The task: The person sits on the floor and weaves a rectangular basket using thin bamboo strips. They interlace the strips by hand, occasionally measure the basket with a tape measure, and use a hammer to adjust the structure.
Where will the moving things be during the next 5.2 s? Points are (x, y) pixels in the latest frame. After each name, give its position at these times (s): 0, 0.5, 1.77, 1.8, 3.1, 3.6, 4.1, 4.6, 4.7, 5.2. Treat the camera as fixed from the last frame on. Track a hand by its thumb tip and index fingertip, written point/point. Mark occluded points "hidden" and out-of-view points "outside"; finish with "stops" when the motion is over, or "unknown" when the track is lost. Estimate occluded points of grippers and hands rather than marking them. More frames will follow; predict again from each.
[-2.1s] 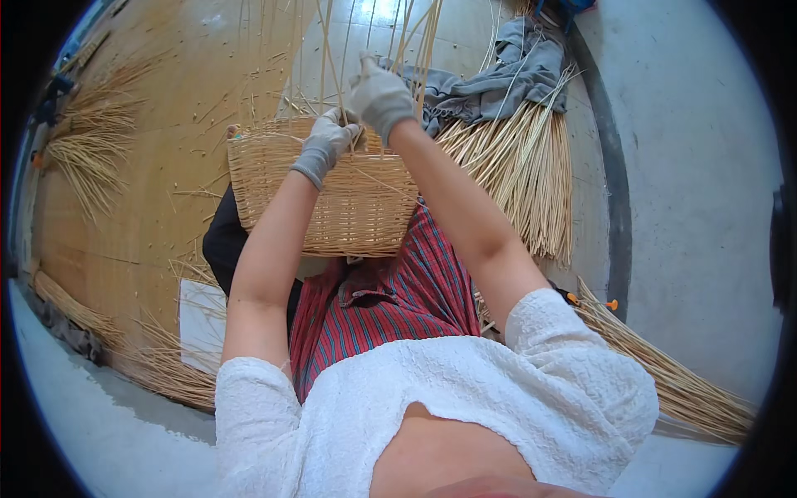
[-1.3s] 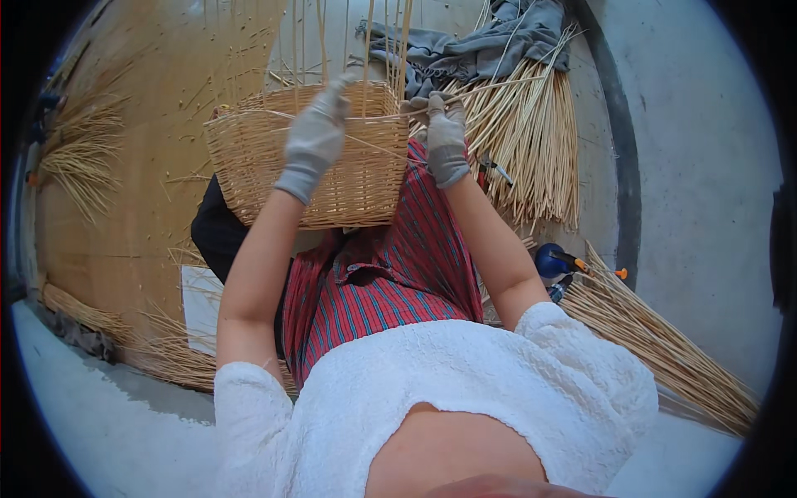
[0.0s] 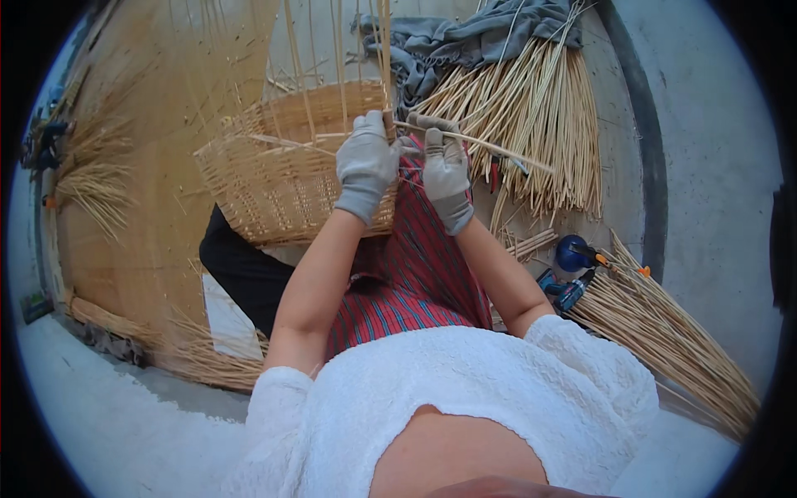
rectangular woven basket: (303, 164) (348, 139) (318, 161) (317, 162) (308, 167) (301, 171) (310, 169) (290, 184) (306, 176) (318, 166)
thin bamboo weaving strip: (442, 132) (393, 104) (232, 143) (232, 146) (239, 122) (331, 141) (336, 126) hidden hidden hidden
left hand: (401, 143)/(377, 119) (344, 175)/(325, 160) (255, 169)/(260, 172) (258, 170)/(263, 172) (266, 162)/(261, 169) (308, 142)/(313, 141) (316, 141)/(319, 149) (295, 175)/(279, 149) (301, 165)/(294, 140) (253, 322)/(248, 319)
right hand: (434, 121)/(424, 120) (383, 99)/(377, 135) (237, 131)/(228, 123) (241, 133)/(233, 128) (226, 112)/(214, 69) (368, 131)/(354, 122) (277, 89)/(264, 79) (315, 152)/(308, 131) (314, 135)/(342, 122) (321, 129)/(320, 95)

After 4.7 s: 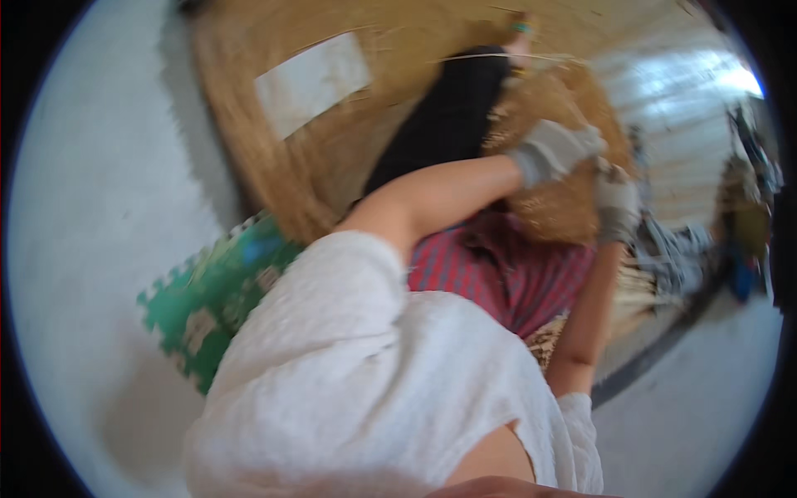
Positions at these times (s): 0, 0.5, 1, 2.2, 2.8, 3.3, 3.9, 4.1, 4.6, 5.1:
rectangular woven basket: (558, 152) (554, 152) (553, 150) (594, 150) (607, 154) (602, 154) (615, 177) (623, 185) (609, 172) (623, 209)
thin bamboo weaving strip: hidden hidden (278, 153) (619, 221) (616, 221) (630, 198) (642, 159) (670, 181) (634, 189) hidden
left hand: (579, 155)/(598, 144) (349, 123)/(345, 114) (292, 166)/(284, 153) (582, 199)/(616, 192) (609, 221)/(619, 208) (607, 220)/(614, 207) (603, 213)/(611, 204) (609, 218)/(610, 208) (607, 222)/(611, 207) (653, 165)/(654, 144)
right hand: (599, 158)/(604, 174) (602, 160)/(624, 152) (602, 175)/(623, 161) (627, 233)/(619, 228) (620, 234)/(614, 230) (620, 192)/(611, 187) (644, 158)/(658, 140) (686, 182)/(689, 175) (605, 204)/(617, 184) (598, 274)/(603, 261)

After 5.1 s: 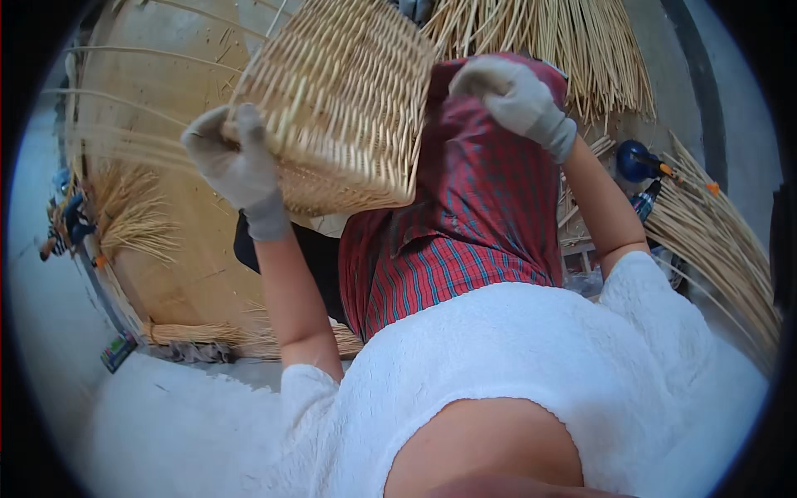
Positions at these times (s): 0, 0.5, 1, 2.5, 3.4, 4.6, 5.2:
rectangular woven basket: (336, 106) (307, 115) (298, 126) (296, 115) (294, 118) (295, 118) (297, 135)
blue and white tape measure: hidden hidden hidden (390, 203) (359, 221) (384, 216) (372, 190)
left hand: (250, 107)/(228, 114) (217, 173)/(206, 173) (226, 172)/(204, 172) (222, 158)/(202, 150) (215, 140)/(215, 134) (210, 150)/(206, 141) (207, 160)/(207, 149)
right hand: (469, 93)/(446, 88) (406, 183)/(408, 181) (406, 208)/(406, 201) (362, 188)/(372, 186) (339, 204)/(340, 212) (354, 204)/(364, 203) (354, 161)/(351, 176)

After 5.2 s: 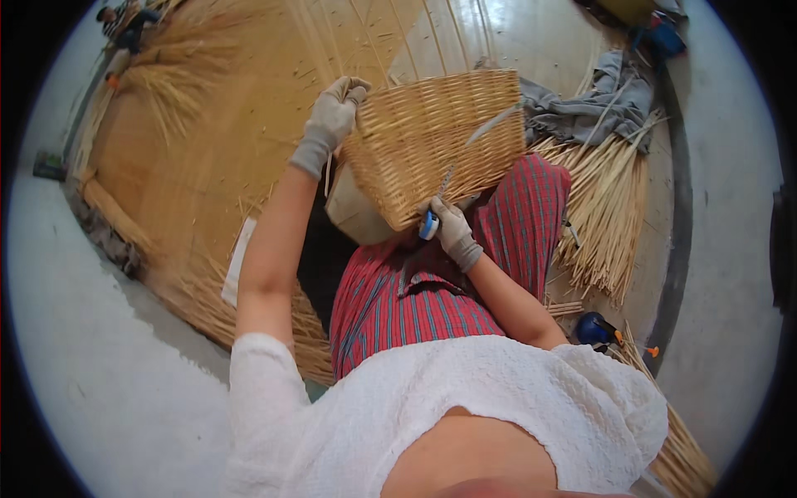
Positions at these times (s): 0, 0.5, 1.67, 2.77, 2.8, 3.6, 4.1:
rectangular woven basket: (433, 143) (413, 148) (408, 145) (415, 142) (415, 142) (406, 125) (402, 111)
blue and white tape measure: (428, 225) (478, 226) hidden (494, 240) (494, 242) (448, 174) (448, 211)
thin bamboo weaving strip: hidden hidden (456, 60) (546, 149) (545, 149) (373, 180) (373, 183)
left hand: (361, 90)/(366, 84) (403, 120)/(412, 103) (420, 117)/(424, 94) (483, 208)/(487, 204) (486, 216)/(490, 214) (383, 122)/(383, 107) (381, 102)/(385, 89)
right hand: (435, 196)/(422, 204) (488, 196)/(475, 203) (452, 125)/(457, 109) (462, 216)/(460, 165) (458, 226)/(454, 171) (449, 139)/(436, 149) (447, 181)/(440, 186)

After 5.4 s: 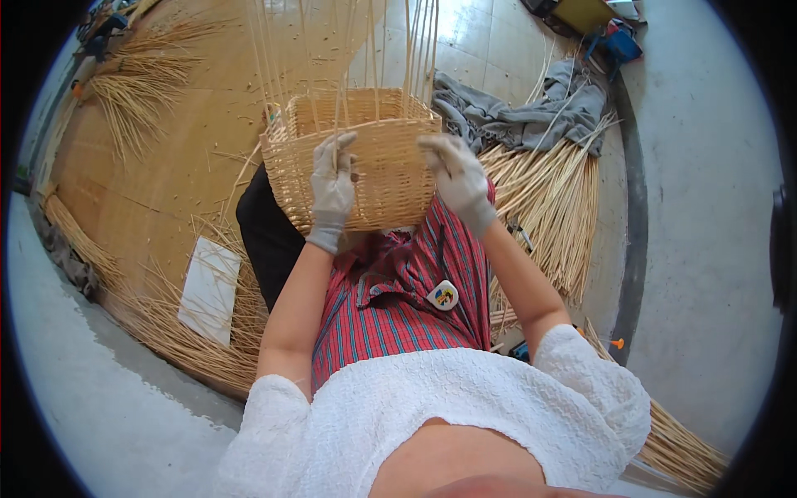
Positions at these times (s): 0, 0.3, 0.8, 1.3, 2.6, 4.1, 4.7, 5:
red and white handled pruning shears: (519, 237) (519, 237) (519, 237) (519, 237) (519, 237) (463, 314) (459, 325) (459, 325)
thin bamboo weaving strip: (341, 106) (376, 80) (381, 83) hidden hidden hidden hidden hidden
left hand: (347, 154)/(354, 139) (347, 141)/(361, 124) (348, 151)/(365, 125) (341, 136)/(345, 120) (208, 308)/(209, 308) unknown
right hand: (429, 157)/(426, 142) (401, 116)/(400, 114) (396, 121)/(394, 118) (394, 121)/(393, 108) (464, 288)/(463, 292) (457, 312)/(456, 324) (523, 266)/(524, 268) (516, 259)/(514, 258)

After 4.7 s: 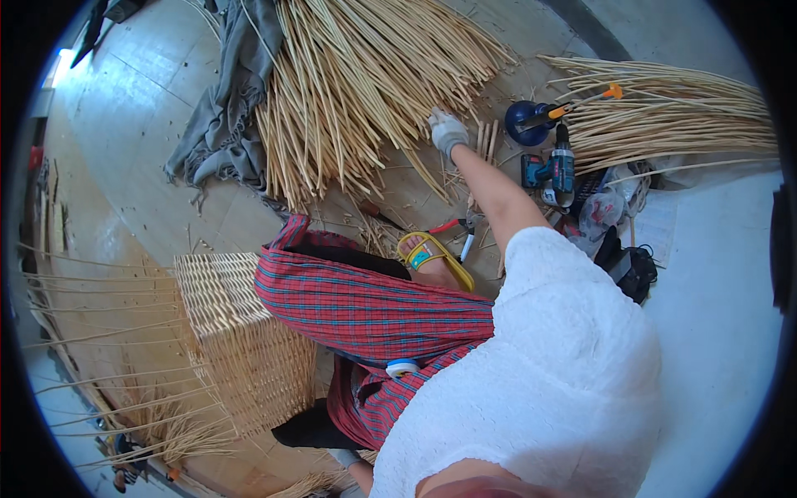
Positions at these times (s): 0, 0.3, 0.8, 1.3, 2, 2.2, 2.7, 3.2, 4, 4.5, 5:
long bamboo strip: hidden hidden hidden (349, 109) (265, 475) (253, 460) (209, 424) (214, 421) (205, 410) (270, 453) (228, 417)
right hand: (428, 120)/(432, 116) (415, 122)/(414, 121) (420, 102)/(421, 102) (372, 139)/(359, 135) (268, 352)/(266, 350) (267, 335)/(274, 334) (223, 368)/(225, 354) (221, 357)/(225, 346) (227, 401)/(233, 390) (246, 419)/(222, 414) (249, 412)/(245, 410)

